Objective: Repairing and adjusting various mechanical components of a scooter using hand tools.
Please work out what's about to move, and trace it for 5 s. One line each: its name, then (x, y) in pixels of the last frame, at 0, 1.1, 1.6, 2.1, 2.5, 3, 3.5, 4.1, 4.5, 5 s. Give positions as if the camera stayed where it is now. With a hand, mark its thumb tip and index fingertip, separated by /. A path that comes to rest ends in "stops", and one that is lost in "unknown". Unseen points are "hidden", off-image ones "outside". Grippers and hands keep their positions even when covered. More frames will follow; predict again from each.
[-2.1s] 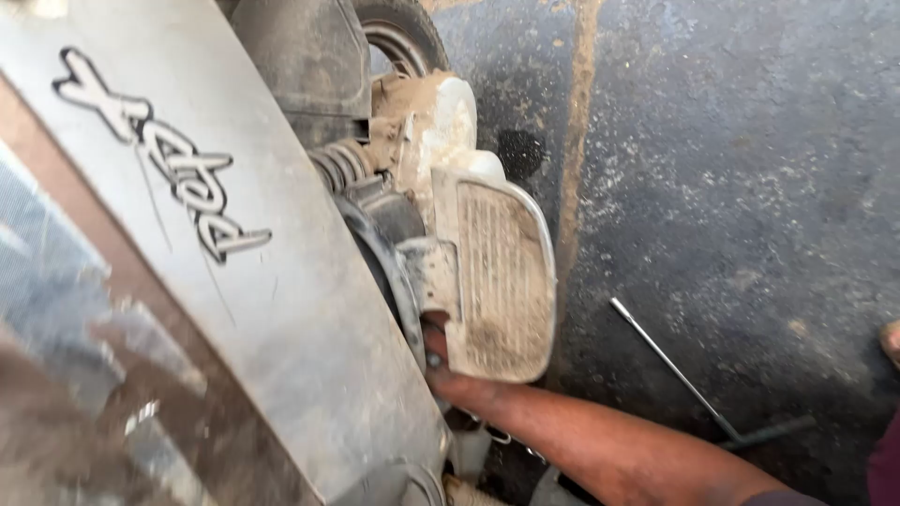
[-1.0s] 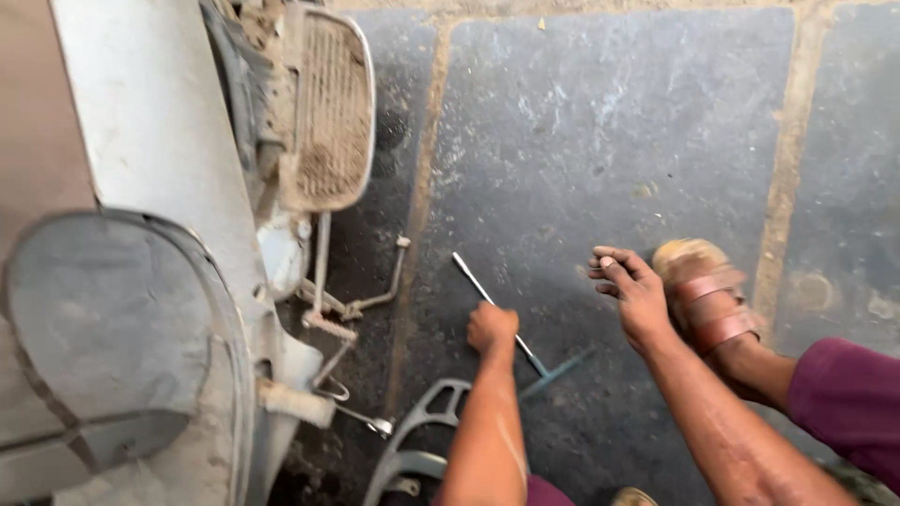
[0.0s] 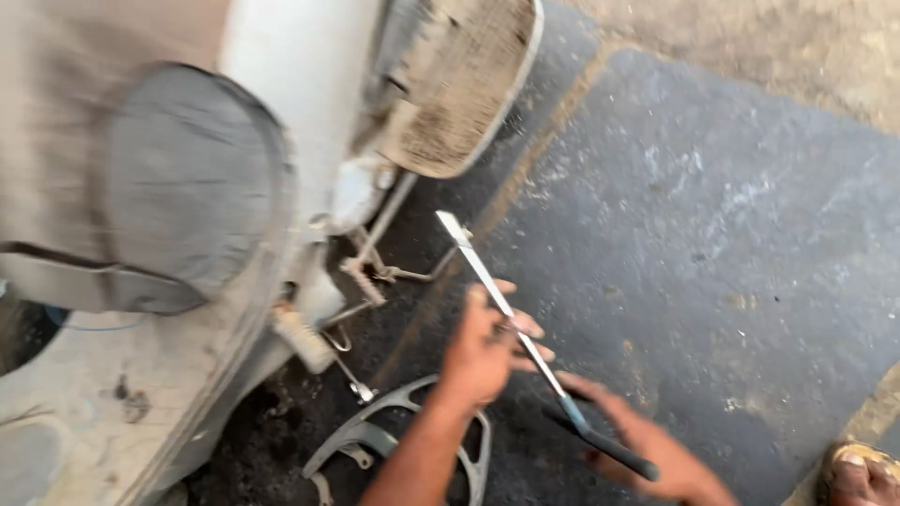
T-handle socket wrench with teal grip: (523, 337) (466, 179) (449, 178) (480, 187) (365, 275) (333, 293) (321, 300) (341, 292) (345, 299) (363, 279)
left hand: (523, 321)/(509, 284) (427, 188)/(386, 145) (419, 202)/(375, 159) (481, 221)/(476, 204) (471, 234)/(471, 231) (464, 242)/(462, 239) (459, 238)/(465, 234) (462, 235)/(473, 223) (464, 234)/(474, 221) (459, 232)/(468, 213)
right hand: (593, 441)/(573, 378) (489, 270)/(476, 216) (485, 282)/(471, 226) (505, 282)/(489, 240) (528, 324)/(519, 278) (529, 328)/(522, 285) (520, 343)/(510, 315) (524, 333)/(517, 297) (526, 334)/(521, 312) (500, 340)/(500, 316)

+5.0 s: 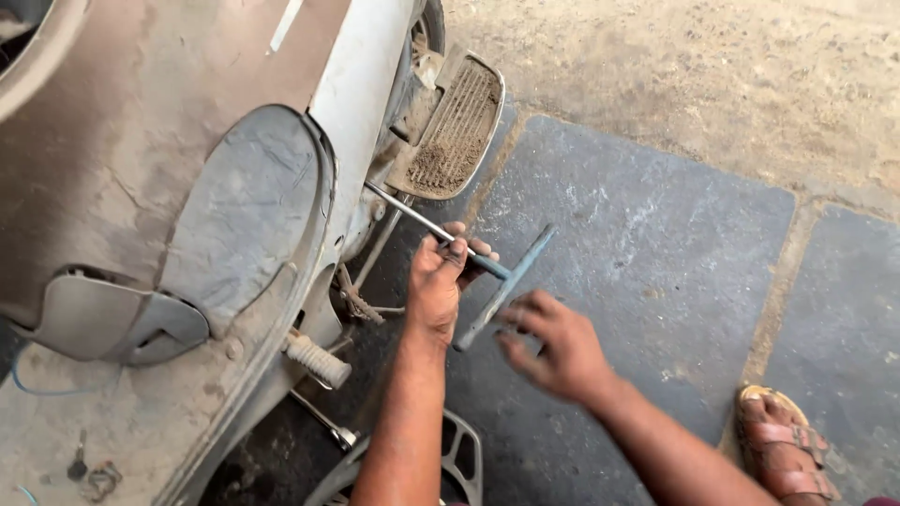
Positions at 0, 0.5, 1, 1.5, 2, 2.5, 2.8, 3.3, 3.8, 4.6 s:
T-handle socket wrench with teal grip: (454, 243) (452, 243) (458, 242) (463, 241) (452, 246) (521, 244) (513, 199) (522, 171) (522, 150) (510, 178)
left hand: (460, 238)/(462, 225) (459, 241)/(460, 229) (467, 234)/(468, 221) (464, 234)/(471, 224) (439, 219)/(444, 215) (489, 224)/(484, 219) (460, 178)/(443, 172) (463, 137)/(447, 140) (474, 115)/(453, 123) (520, 162)/(521, 167)
right hand: (510, 322)/(507, 301) (519, 278)/(532, 259) (539, 276)/(534, 273) (488, 286)/(472, 251) (489, 308)/(461, 268) (594, 309)/(556, 258) (601, 254)/(591, 214) (594, 211)/(589, 184) (585, 187)/(582, 163) (578, 224)/(580, 206)

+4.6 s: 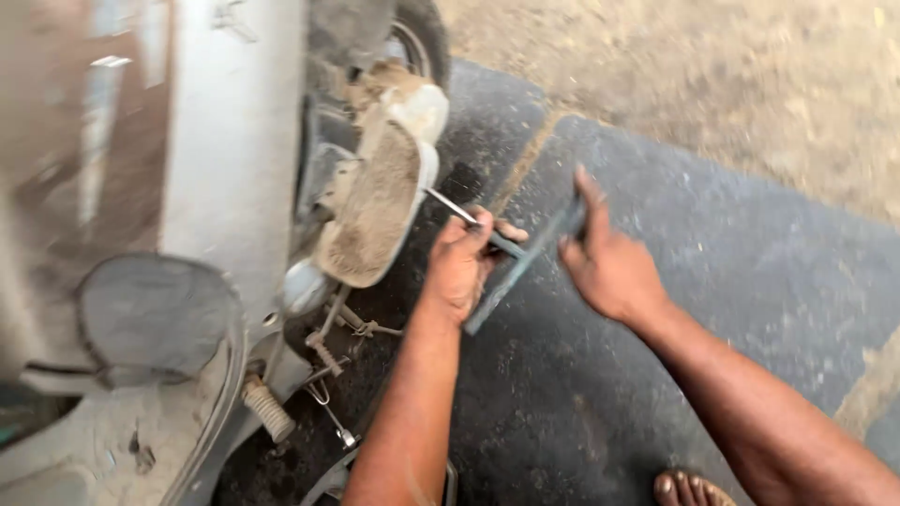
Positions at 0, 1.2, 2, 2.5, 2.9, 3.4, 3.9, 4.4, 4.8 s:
T-handle socket wrench with teal grip: (478, 225) (496, 232) (470, 223) (485, 225) (497, 230) (500, 215) (491, 232) (498, 215) (516, 213)
left hand: (482, 214)/(487, 217) (472, 216)/(484, 218) (468, 196)/(471, 193) (476, 198)/(475, 194) (489, 206)/(487, 195) (503, 204)/(499, 190) (506, 206)/(502, 185) (529, 228)/(582, 205) (566, 196)/(576, 194)
right hand: (556, 278)/(572, 250) (564, 285)/(559, 253) (525, 263)/(522, 214) (548, 229)/(559, 259) (562, 243)/(572, 256) (543, 264)/(571, 242) (508, 297)/(522, 247) (536, 266)/(535, 234) (517, 258)/(526, 204)

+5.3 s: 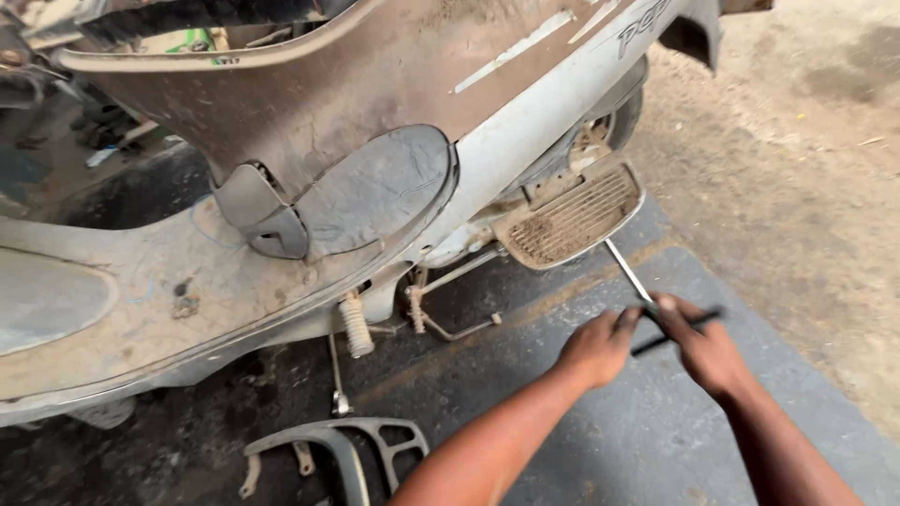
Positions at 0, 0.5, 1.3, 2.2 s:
T-handle socket wrench with teal grip: (637, 288) (552, 417) (557, 406) (574, 392)
left hand: (635, 319)/(619, 333) (429, 326)/(413, 313) (406, 283)/(410, 251) (449, 262)/(455, 219)
right hand: (667, 305)/(646, 302) (596, 491)/(579, 435) (520, 435)/(511, 413) (575, 377)/(564, 365)

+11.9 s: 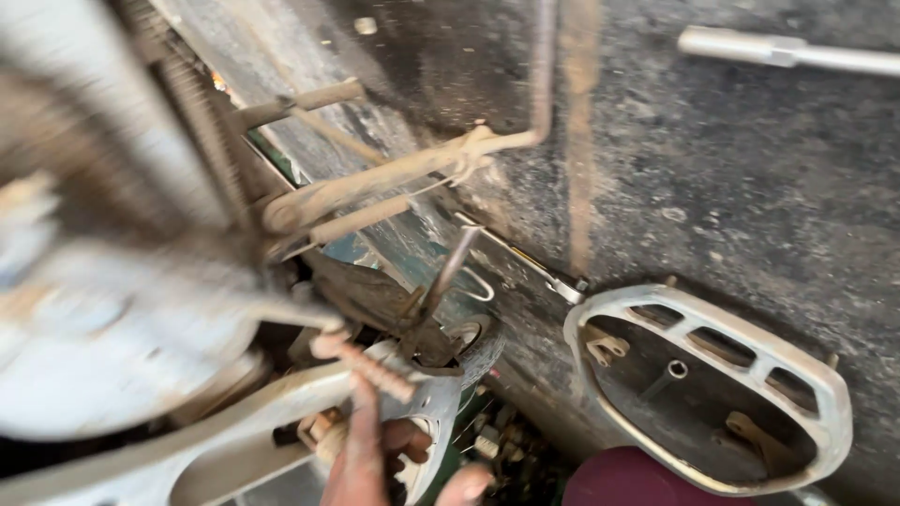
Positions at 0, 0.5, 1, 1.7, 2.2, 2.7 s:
left hand: (473, 471)/(349, 382) outside/(385, 461) outside/(371, 505) outside outside (345, 491)/(346, 496)

